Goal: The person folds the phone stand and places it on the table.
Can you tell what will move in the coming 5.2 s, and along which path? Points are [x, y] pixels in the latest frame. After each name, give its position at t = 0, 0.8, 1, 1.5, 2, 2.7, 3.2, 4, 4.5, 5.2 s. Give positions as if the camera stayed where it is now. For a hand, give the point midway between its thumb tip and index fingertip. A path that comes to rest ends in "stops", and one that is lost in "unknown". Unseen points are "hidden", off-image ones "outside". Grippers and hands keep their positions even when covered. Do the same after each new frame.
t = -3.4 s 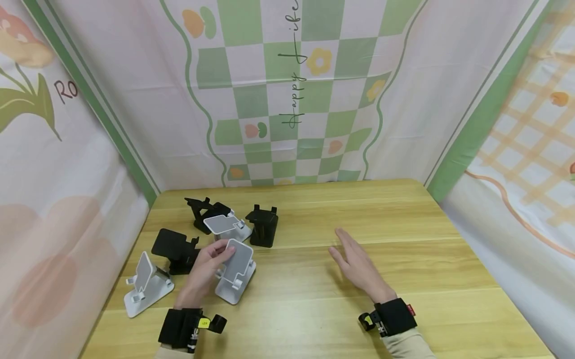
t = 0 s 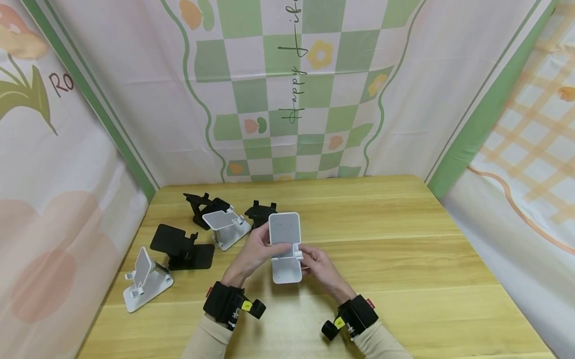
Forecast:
white folding phone stand: [286, 249] [284, 251] [285, 251] [284, 252] [283, 254] [286, 250] [288, 254] [291, 254] [296, 252] [299, 244]
left hand: [298, 234] [296, 235] [296, 235] [295, 232] [295, 232] [297, 223] [305, 224] [300, 228] [305, 234] [310, 244]
right hand: [303, 253] [301, 254] [301, 255] [299, 255] [298, 255] [302, 253] [303, 254] [305, 251] [308, 247] [311, 245]

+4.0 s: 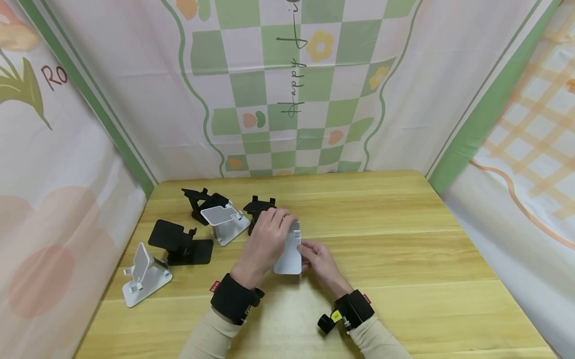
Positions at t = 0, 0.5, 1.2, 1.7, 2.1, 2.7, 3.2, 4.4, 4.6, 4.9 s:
white folding phone stand: [290, 250] [295, 248] [298, 241] [300, 235] [300, 234] [300, 235] [300, 239] [297, 241] stops
left hand: [299, 224] [304, 231] [309, 241] [310, 246] [310, 249] [311, 250] [294, 231] stops
right hand: [305, 247] [307, 243] [311, 241] [315, 238] stops

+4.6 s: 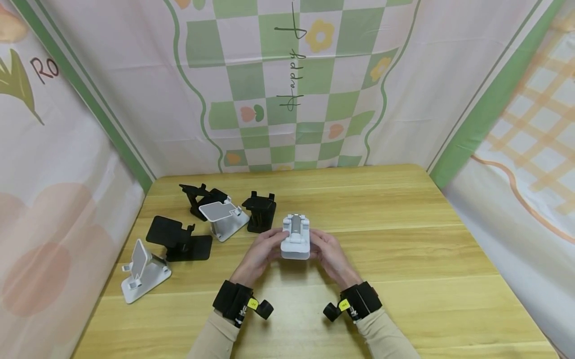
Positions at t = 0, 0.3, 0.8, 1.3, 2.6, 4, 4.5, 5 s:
white folding phone stand: [296, 236] [295, 237] [294, 237] [294, 239] [305, 235] [334, 237] stops
left hand: [296, 231] [296, 231] [295, 231] [295, 233] [285, 231] [274, 236] stops
right hand: [315, 233] [314, 232] [311, 234] [310, 236] [323, 230] [351, 231] stops

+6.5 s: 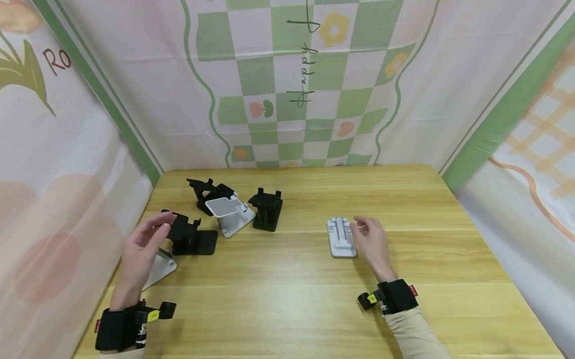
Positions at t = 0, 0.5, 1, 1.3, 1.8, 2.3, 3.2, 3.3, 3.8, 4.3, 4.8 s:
white folding phone stand: [160, 268] [160, 268] [160, 268] [152, 264] [151, 264] [152, 266] [146, 269] [146, 270] [160, 274] [185, 266] [220, 249]
left hand: [179, 221] [156, 224] [159, 231] [158, 232] [156, 239] [156, 241] [149, 247] [148, 249] [154, 253] [180, 244] [215, 225]
right hand: [364, 222] [364, 223] [365, 223] [365, 223] [363, 225] [364, 225] [363, 226] [363, 226] [358, 226] [345, 229] [329, 227]

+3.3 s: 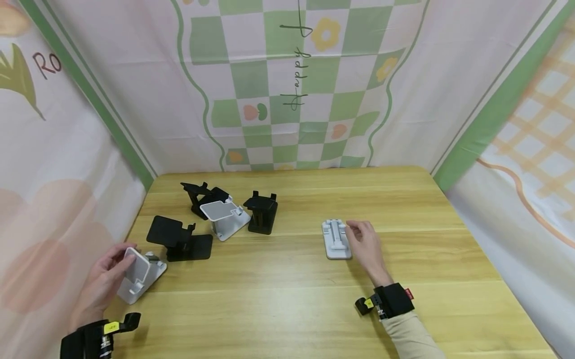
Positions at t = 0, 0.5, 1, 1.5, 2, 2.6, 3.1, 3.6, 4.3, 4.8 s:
white folding phone stand: [140, 275] [155, 279] [181, 269] [217, 252] [246, 239] [269, 238] [274, 241] stops
left hand: [142, 254] [148, 257] [174, 248] [211, 229] [241, 215] [265, 214] [273, 216] [276, 212] [289, 227] [289, 226]
right hand: [357, 227] [353, 227] [340, 230] [325, 229] [304, 232] [295, 234] [293, 239] stops

